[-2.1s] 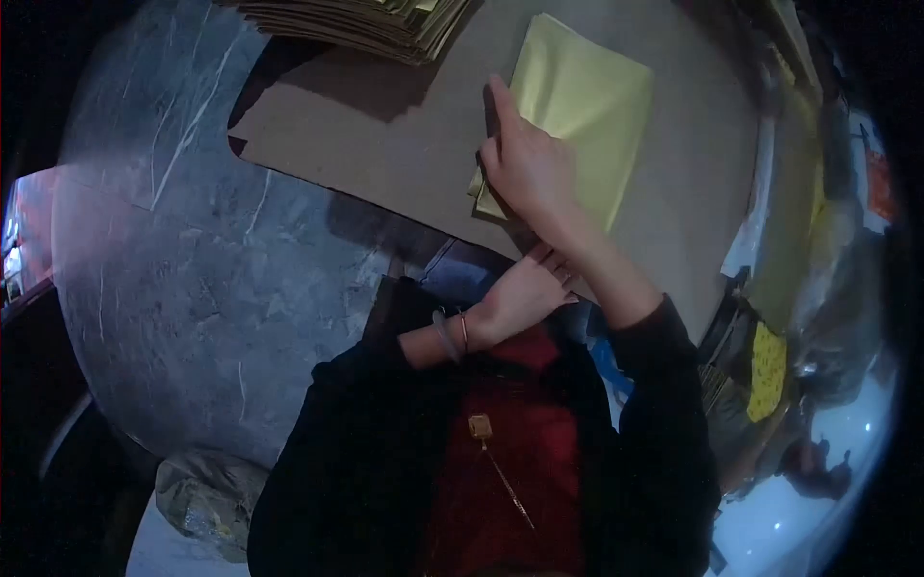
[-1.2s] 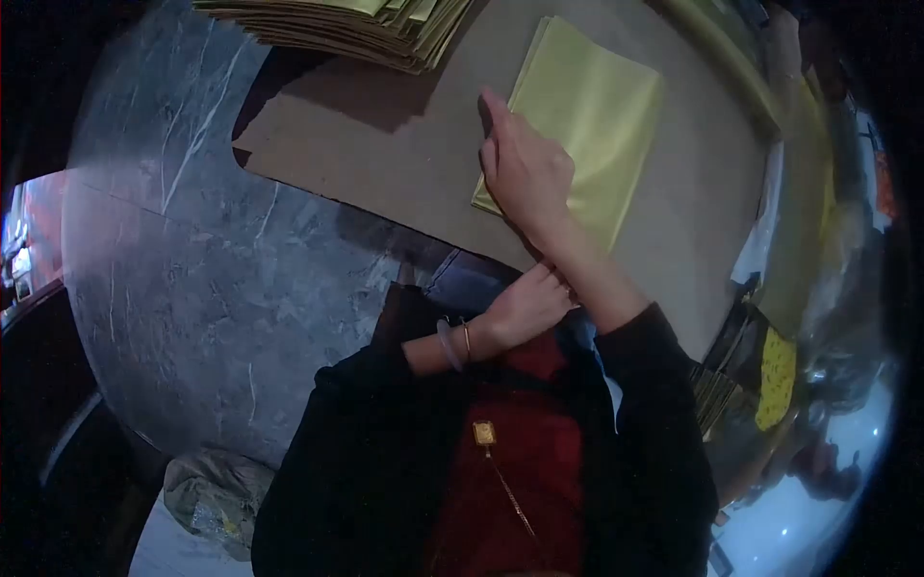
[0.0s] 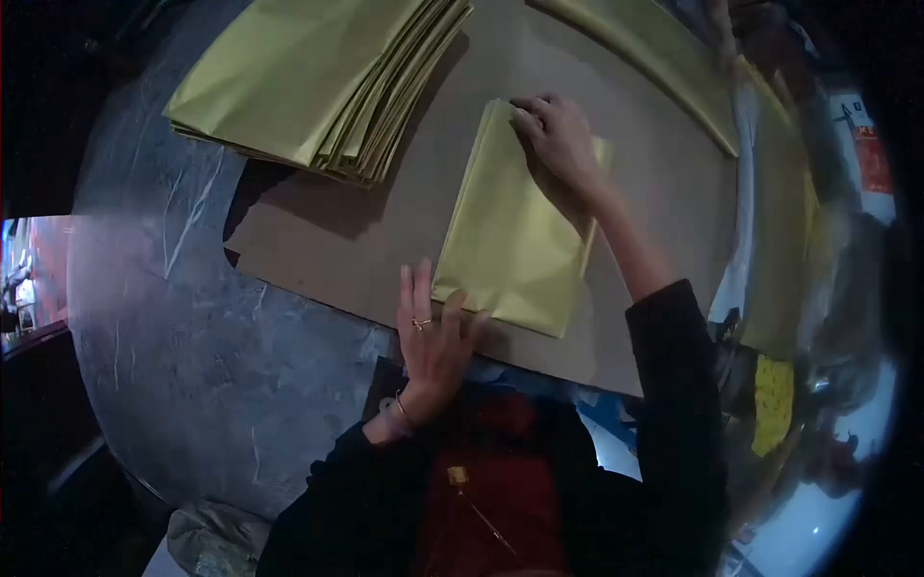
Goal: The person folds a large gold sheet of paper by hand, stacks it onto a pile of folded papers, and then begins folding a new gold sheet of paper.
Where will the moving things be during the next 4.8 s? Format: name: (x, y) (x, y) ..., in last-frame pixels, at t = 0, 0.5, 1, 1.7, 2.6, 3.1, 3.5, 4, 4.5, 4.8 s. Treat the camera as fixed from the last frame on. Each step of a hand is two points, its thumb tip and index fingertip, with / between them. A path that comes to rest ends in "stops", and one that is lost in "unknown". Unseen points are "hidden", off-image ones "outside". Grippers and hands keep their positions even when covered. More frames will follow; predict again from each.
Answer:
folded gold paper sheet: (520, 224) (520, 222) (527, 231) (585, 252) (605, 343) (611, 335) (607, 317) (623, 295) (633, 258) (629, 260)
left hand: (482, 311)/(458, 289) (481, 313)/(455, 289) (480, 312)/(458, 278) (510, 287)/(461, 228) (546, 438)/(576, 437) (536, 406)/(575, 414) (528, 363)/(567, 299) (532, 323)/(555, 289) (543, 288)/(552, 274) (568, 236)/(579, 175)
right hand: (515, 114)/(516, 103) (503, 100)/(503, 102) (500, 105)/(508, 106) (659, 136)/(649, 137) (655, 389)/(668, 370) (635, 401)/(636, 388) (630, 395)/(629, 381) (668, 361)/(661, 347) (685, 304)/(675, 292) (679, 336)/(673, 319)

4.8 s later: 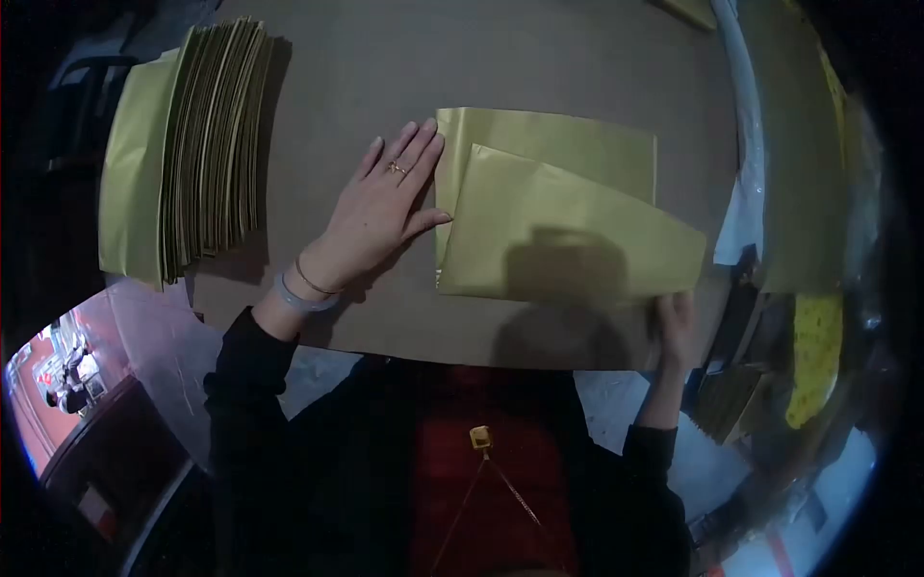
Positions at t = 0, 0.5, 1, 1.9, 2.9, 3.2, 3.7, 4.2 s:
folded gold paper sheet: (556, 213) (554, 203) (539, 199) (537, 192) (523, 187) (515, 200) (511, 202) (503, 204)
left hand: (447, 213)/(439, 135) (446, 251)/(451, 148) (453, 261)/(449, 148) (449, 260)/(449, 156) (437, 260)/(448, 150) (439, 260)/(452, 152) (441, 262)/(449, 147) (441, 259)/(444, 145)
right hand: (663, 294)/(658, 269) (672, 240)/(666, 206) (645, 217)/(659, 184) (638, 198)/(640, 174) (616, 189)/(591, 137) (470, 126)/(454, 98) (454, 116)/(459, 112) (448, 109)/(457, 106)

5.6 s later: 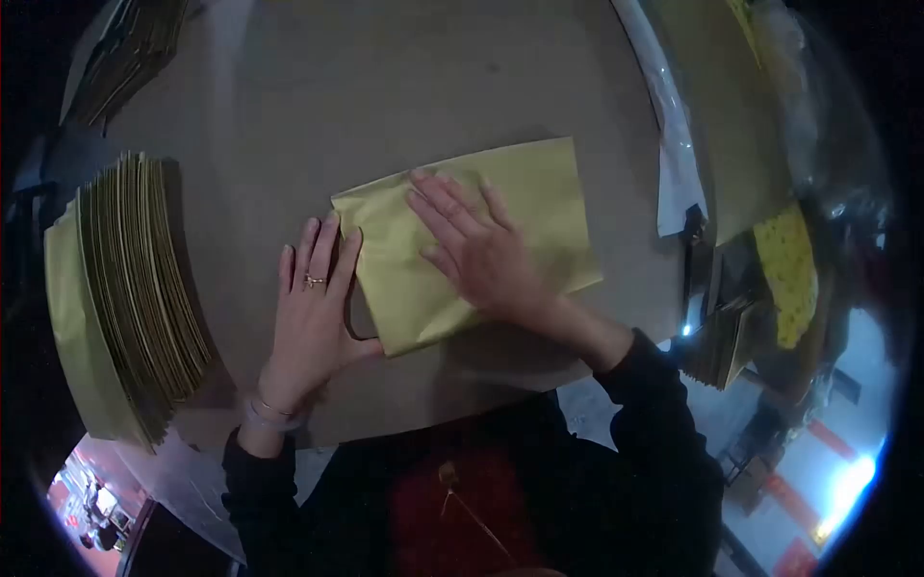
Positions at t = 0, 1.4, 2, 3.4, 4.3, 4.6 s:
folded gold paper sheet: (465, 242) (474, 249) (462, 246) (490, 245) (468, 257) (458, 246)
right hand: (424, 257)/(412, 198) (488, 201)/(511, 149) (523, 190)/(566, 147) (415, 381)/(410, 335) (467, 248)/(461, 198) (456, 237)/(446, 188)

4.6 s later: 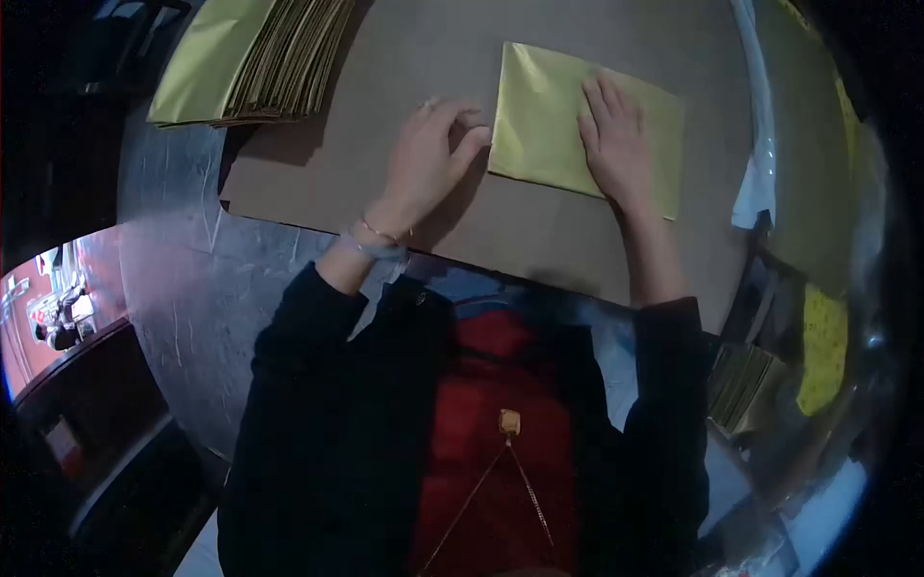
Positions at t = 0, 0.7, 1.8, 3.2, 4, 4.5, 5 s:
folded gold paper sheet: (580, 127) (585, 131) (596, 130) (599, 132) (592, 122) outside (224, 38)
left hand: (485, 143)/(473, 111) (496, 169)/(480, 167) (532, 146)/(535, 114) (542, 87)/(521, 45) (511, 85)/(512, 55) outside (193, 72)/(176, 72)

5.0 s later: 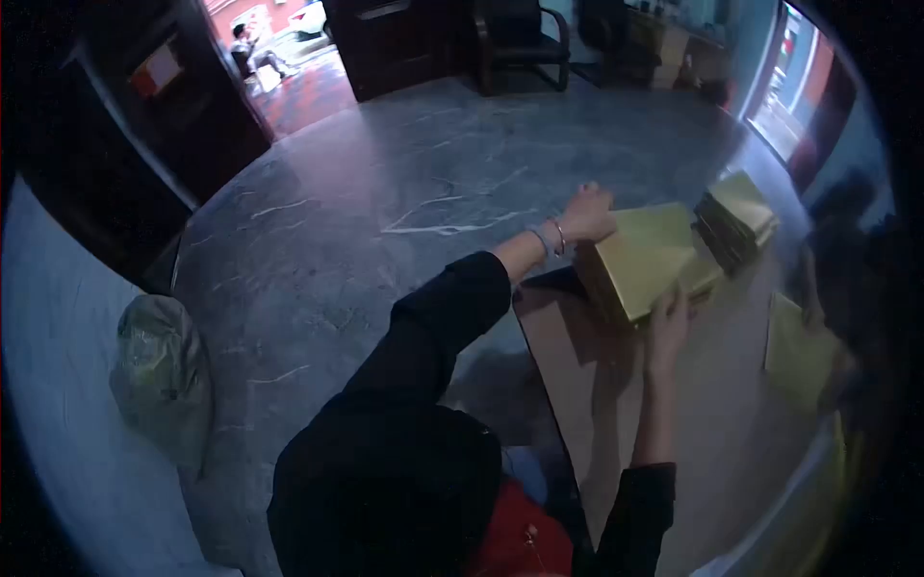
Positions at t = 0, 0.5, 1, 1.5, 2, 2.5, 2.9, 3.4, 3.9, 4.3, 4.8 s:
folded gold paper sheet: (650, 254) (657, 262) (646, 252) (652, 251) (619, 262) (576, 310) (548, 340) (523, 376) (512, 419) outside hidden
stack of folded gold papers: (647, 271) (650, 273) (643, 269) (649, 266) (619, 278) (579, 318) (550, 345) (524, 376) (511, 416) (605, 566) hidden
left hand: (616, 230)/(605, 203) (623, 228)/(617, 222) (632, 199)/(634, 229) (633, 193)/(637, 229) (594, 203)/(603, 230) (542, 243)/(559, 266) (529, 269)/(555, 298) unknown
right hand: (660, 295)/(679, 283) (669, 299)/(691, 299) (693, 300)/(663, 292) (698, 287)/(661, 284) (677, 287)/(634, 280) (648, 324)/(605, 320) (606, 340)/(588, 362) (594, 373)/(573, 375) (577, 444)/(556, 436) outside/(630, 564) unknown

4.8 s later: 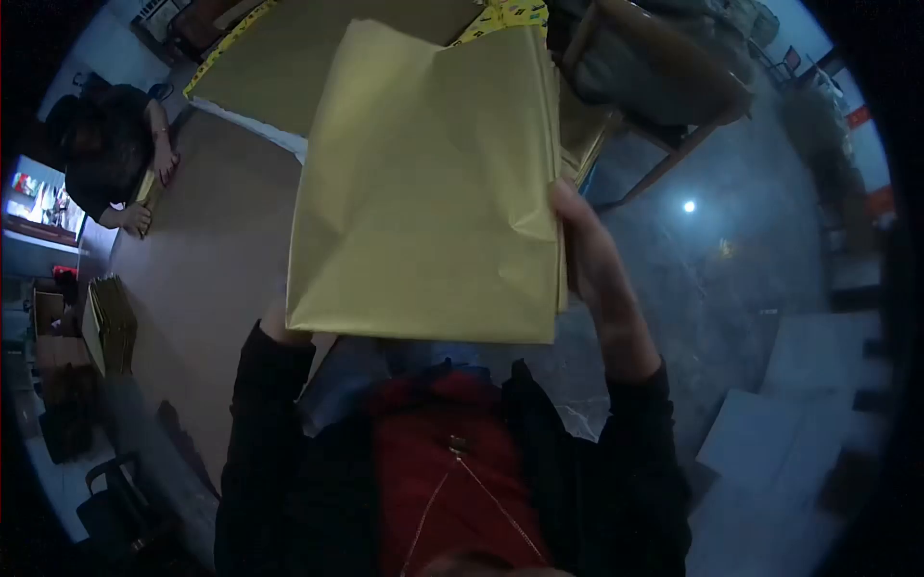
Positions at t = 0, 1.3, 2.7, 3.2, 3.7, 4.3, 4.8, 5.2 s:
folded gold paper sheet: (426, 195) (619, 111) (547, 90) (562, 94) (570, 98) stops
stack of folded gold papers: (433, 195) (598, 128) (541, 105) (553, 112) stops
right hand: (549, 183)/(528, 159) (662, 145)/(644, 147) (600, 115)/(601, 125) (550, 121)/(559, 96) (559, 119)/(563, 96) (523, 135)/(539, 106) (395, 128)/(383, 108) (380, 126)/(365, 114)

